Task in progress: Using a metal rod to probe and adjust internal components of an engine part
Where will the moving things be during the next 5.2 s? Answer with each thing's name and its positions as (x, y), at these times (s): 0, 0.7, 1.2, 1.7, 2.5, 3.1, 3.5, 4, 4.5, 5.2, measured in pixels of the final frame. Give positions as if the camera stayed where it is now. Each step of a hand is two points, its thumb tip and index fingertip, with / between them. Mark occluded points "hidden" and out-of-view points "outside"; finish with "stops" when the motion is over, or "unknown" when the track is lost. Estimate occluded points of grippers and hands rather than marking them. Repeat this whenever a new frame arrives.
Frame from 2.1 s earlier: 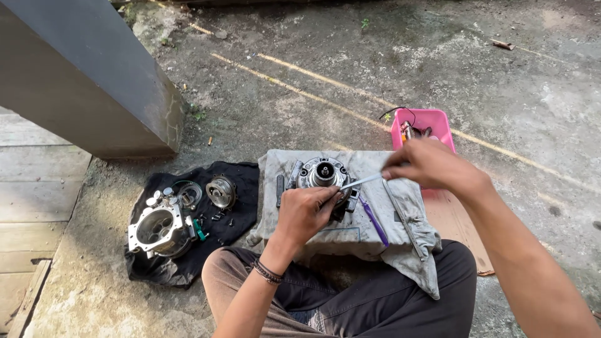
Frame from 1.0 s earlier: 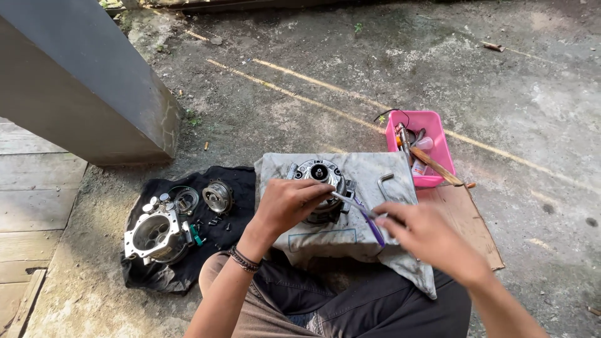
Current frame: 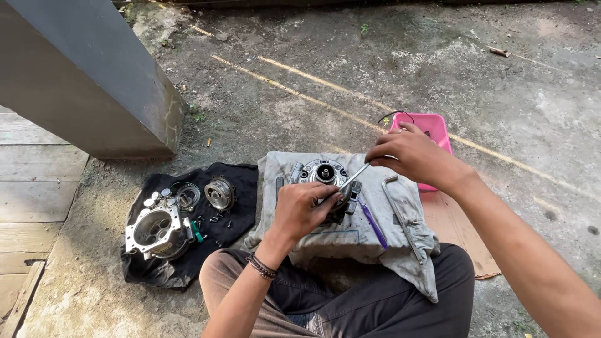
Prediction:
long silver metal rod wrench: (366, 166) (325, 249) (342, 253) (383, 191) (381, 191) (301, 236) (362, 247) (384, 189) (370, 168) (337, 251)
left hand: (337, 194)/(339, 191) (327, 209)/(339, 196) (327, 204)/(345, 192) (335, 197)/(340, 196) (337, 195)/(339, 194) (329, 206)/(340, 195) (325, 202)/(342, 192) (335, 197)/(339, 197) (336, 199)/(341, 198) (332, 205)/(341, 193)
right hand: (374, 165)/(370, 162) (321, 255)/(318, 261) (338, 259)/(330, 262) (396, 194)/(389, 189) (397, 193)/(397, 197) (298, 236)/(287, 240) (361, 252)/(352, 263) (390, 191)/(393, 188) (374, 167)/(376, 163) (334, 256)/(333, 268)

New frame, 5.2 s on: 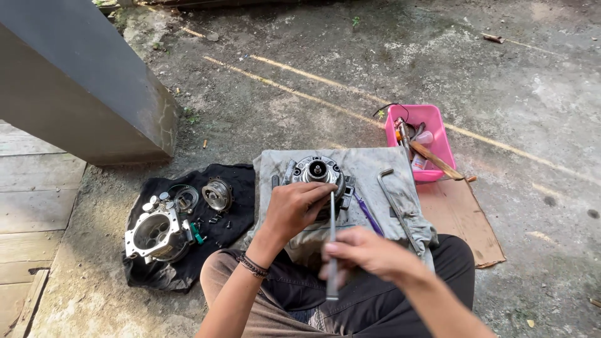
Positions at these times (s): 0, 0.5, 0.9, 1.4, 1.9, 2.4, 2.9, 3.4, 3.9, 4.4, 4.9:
long silver metal rod wrench: (332, 244) (309, 242) (377, 199) (369, 171) (358, 157) (324, 245) (335, 248) (377, 183) (364, 163) (370, 216) (295, 234)
right hand: (329, 249)/(329, 261) (302, 246)/(296, 255) (393, 204)/(388, 201) (380, 170)/(376, 169) (363, 157)/(360, 155) (322, 255)/(317, 260) (332, 257)/(324, 264) (390, 184)/(387, 182) (371, 161)/(367, 158) (382, 224)/(383, 235) (290, 237)/(280, 240)

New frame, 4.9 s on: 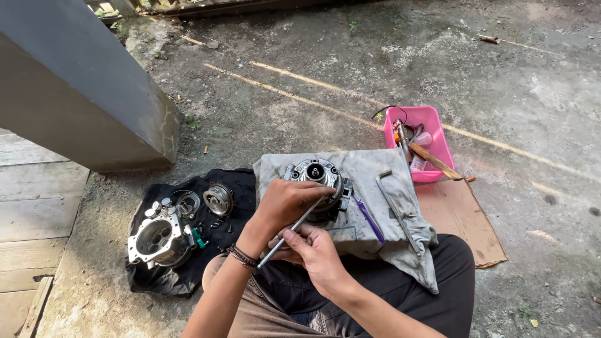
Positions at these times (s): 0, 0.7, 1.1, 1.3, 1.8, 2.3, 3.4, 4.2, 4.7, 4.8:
long silver metal rod wrench: (292, 230) (372, 193) (370, 178) (363, 167) (363, 166) (317, 242) (373, 186) (354, 160) (319, 244) (302, 237)
left hand: (315, 201)/(331, 191) (320, 193)/(326, 190) (322, 192)/(327, 190) (323, 192)/(327, 188) (324, 193)/(327, 189) (314, 199)/(327, 188) (326, 192)/(327, 191) (326, 193)/(326, 189) (317, 200)/(329, 189) (320, 202)/(330, 190)
right hand: (287, 233)/(278, 236) (388, 198)/(382, 198) (385, 176)/(380, 177) (376, 164)/(372, 164) (374, 162)/(372, 164) (313, 254)/(310, 263) (388, 190)/(382, 182) (361, 156)/(361, 155) (314, 255)/(313, 267) (294, 246)/(287, 254)

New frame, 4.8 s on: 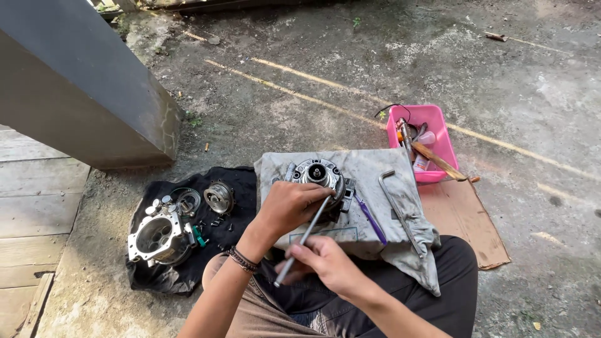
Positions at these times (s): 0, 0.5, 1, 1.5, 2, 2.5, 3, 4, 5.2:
long silver metal rod wrench: (303, 239) (363, 231) (373, 183) (359, 235) (297, 237) (354, 240) (373, 181) (368, 221) (378, 197)
right hand: (295, 248)/(288, 256) (370, 247)/(371, 258) (390, 183)/(381, 179) (363, 254)/(372, 267) (287, 242)/(276, 252) (359, 255)/(354, 257) (393, 181)/(389, 178) (385, 230)/(384, 245) (403, 202)/(396, 196)

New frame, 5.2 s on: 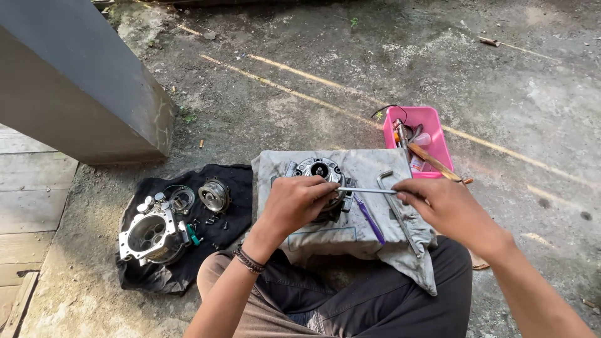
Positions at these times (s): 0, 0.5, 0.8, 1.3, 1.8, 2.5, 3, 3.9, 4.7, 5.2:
long silver metal rod wrench: (379, 192) (369, 166) (356, 154) (339, 244) (308, 243) (375, 184) (363, 160) (340, 245) (367, 229) (370, 176)
right hand: (404, 197)/(397, 191) (386, 162)/(381, 160) (365, 147)/(363, 146) (338, 263)/(342, 274) (296, 260)/(291, 264) (397, 185)/(391, 181) (374, 153)/(370, 155) (340, 262)/(345, 279) (381, 239)/(368, 237) (387, 175)/(378, 171)

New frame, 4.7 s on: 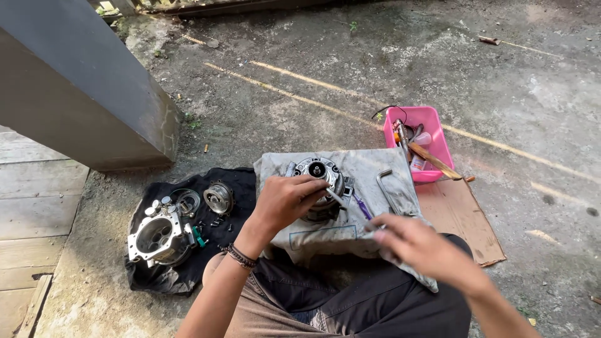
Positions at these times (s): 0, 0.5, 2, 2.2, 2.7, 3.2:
long silver metal rod wrench: (363, 225) (365, 173) (303, 236) (320, 242) (370, 188) (356, 160)
right hand: (377, 235)/(365, 233) (382, 172)/(374, 168) (293, 252)/(286, 258) (316, 260)/(307, 265) (390, 194)/(386, 192) (368, 154)/(365, 154)

